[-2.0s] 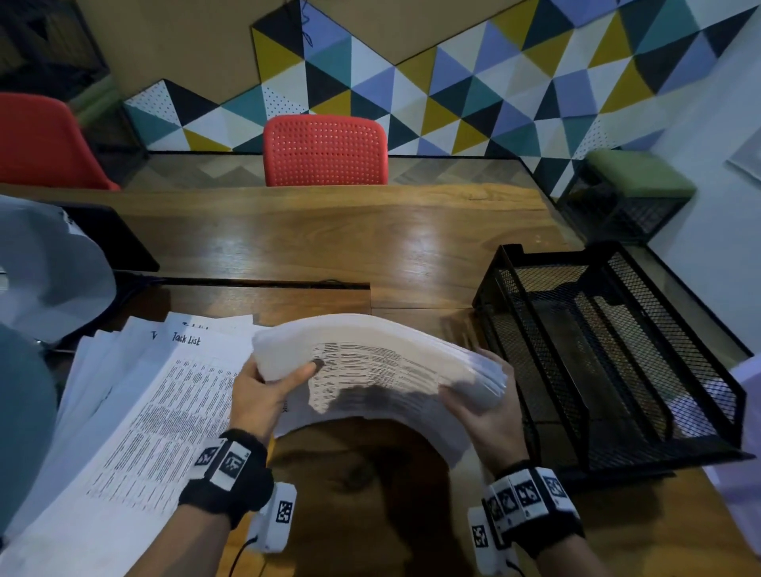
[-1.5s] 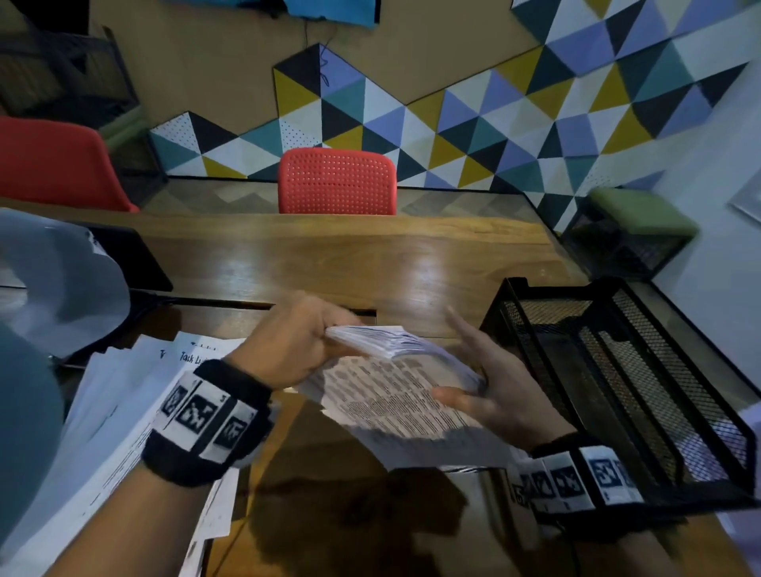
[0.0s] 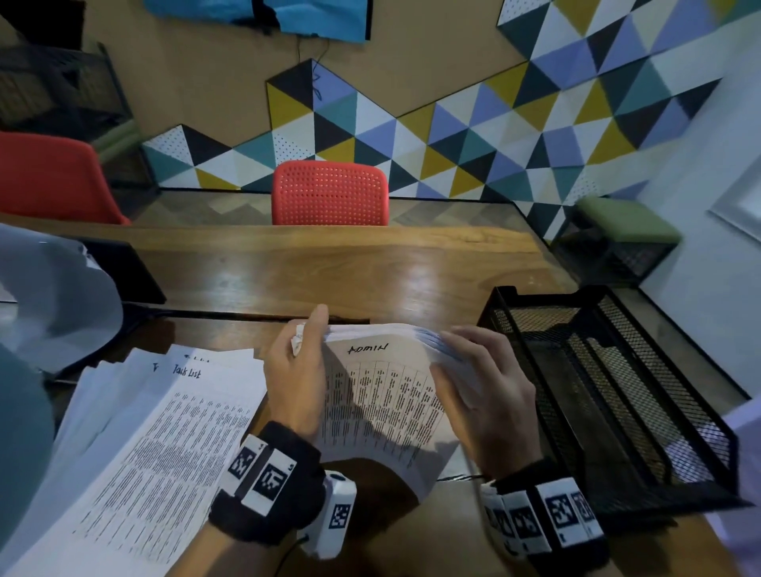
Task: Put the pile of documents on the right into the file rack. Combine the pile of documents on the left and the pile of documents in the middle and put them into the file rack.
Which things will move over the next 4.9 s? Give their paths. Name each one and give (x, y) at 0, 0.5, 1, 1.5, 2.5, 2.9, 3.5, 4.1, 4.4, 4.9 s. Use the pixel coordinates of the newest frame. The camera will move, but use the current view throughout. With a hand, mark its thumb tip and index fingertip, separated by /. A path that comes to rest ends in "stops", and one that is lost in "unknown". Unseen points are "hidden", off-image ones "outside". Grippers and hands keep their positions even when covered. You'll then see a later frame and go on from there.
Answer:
stack of printed papers headed "Admin": (380, 402) (384, 407) (447, 512) outside (605, 540) (588, 488) (564, 416) stops
stack of printed papers headed "Task List": (149, 470) (149, 470) (149, 470) (149, 470) (149, 470) (149, 470) (149, 470) outside outside outside
left hand: (320, 305)/(332, 328) (357, 362)/(355, 336) (439, 480)/(437, 481) outside (554, 490)/(538, 510) (542, 481)/(533, 484) (382, 432)/(379, 438) (119, 451)/(86, 439) (121, 445)/(73, 444) (141, 429)/(124, 432)
right hand: (437, 367)/(445, 337) (440, 439)/(442, 420) outside outside outside unknown

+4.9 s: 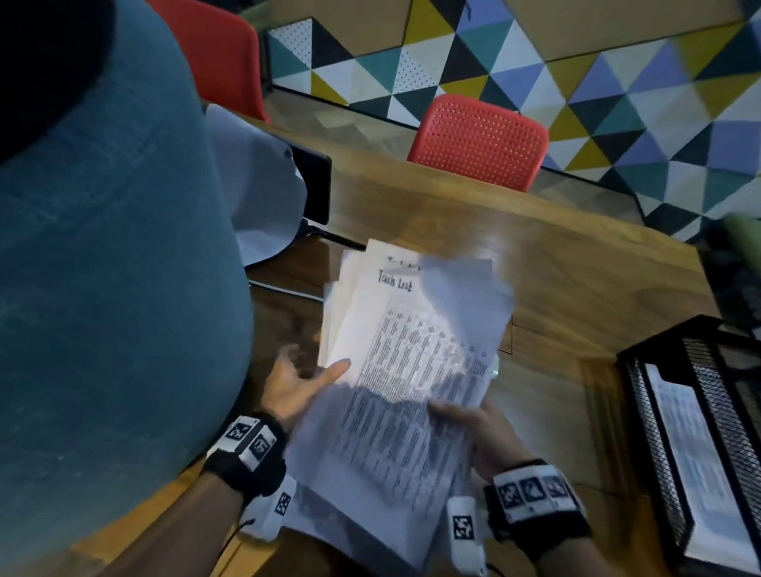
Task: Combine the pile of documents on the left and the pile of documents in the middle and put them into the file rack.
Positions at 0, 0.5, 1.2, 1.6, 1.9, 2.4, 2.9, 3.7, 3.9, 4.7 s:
stack of printed papers headed "Task List": (402, 387) (540, 330) (502, 330) (546, 371) (533, 375) (544, 384) (554, 388) (536, 378) (554, 383) (546, 376)
left hand: (348, 358)/(304, 346) (451, 359)/(437, 327) (444, 321)/(467, 308) (435, 341)/(423, 332) (457, 360)/(441, 326) (470, 335)/(454, 318) (470, 344)/(463, 325) (474, 344)/(468, 326) (473, 304)/(466, 317) (452, 282)/(450, 290)
right hand: (431, 408)/(430, 393) (560, 384)/(572, 367) (565, 435)/(570, 420) (630, 429)/(631, 407) (605, 433)/(611, 431) (645, 416)/(642, 404) (636, 439)/(693, 394) (594, 422)/(603, 407) (618, 418)/(672, 389) (624, 439)/(645, 420)

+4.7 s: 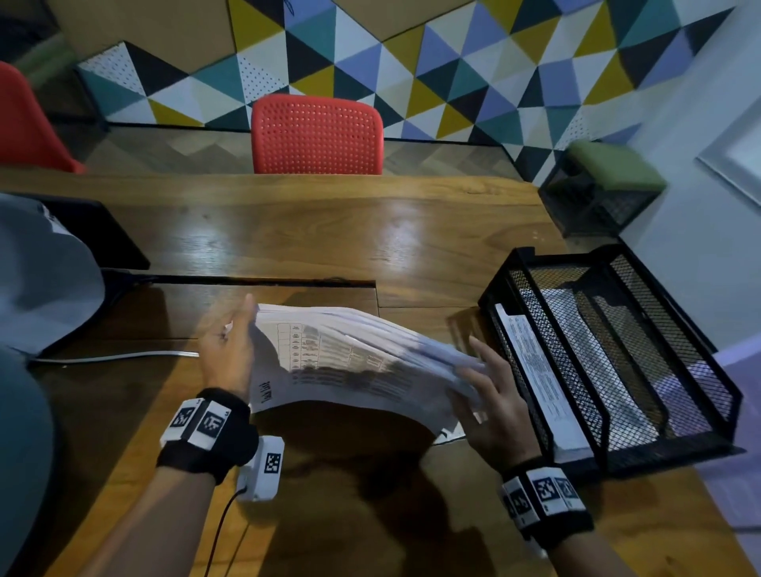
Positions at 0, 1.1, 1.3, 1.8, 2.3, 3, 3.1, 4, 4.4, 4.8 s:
stack of printed papers headed "Task List": (357, 363) (357, 355) (358, 340) (364, 370) (383, 370) (407, 348) (395, 350) (376, 380) (378, 361) (386, 369)
left hand: (252, 298)/(256, 306) (291, 343)/(284, 326) (294, 344)/(277, 322) (284, 367)/(271, 344) (313, 350)/(309, 338) (325, 309)/(243, 251) (346, 353)/(322, 305) (337, 371)/(326, 354) (344, 367)/(329, 350) (348, 405)/(341, 398)
right hand: (448, 394)/(458, 369) (445, 350)/(450, 353) (443, 357)/(475, 334) (449, 382)/(454, 370) (444, 385)/(474, 355) (454, 367)/(444, 359) (442, 368)/(432, 360) (425, 358)/(448, 306) (411, 372)/(411, 368) (405, 416)/(402, 410)

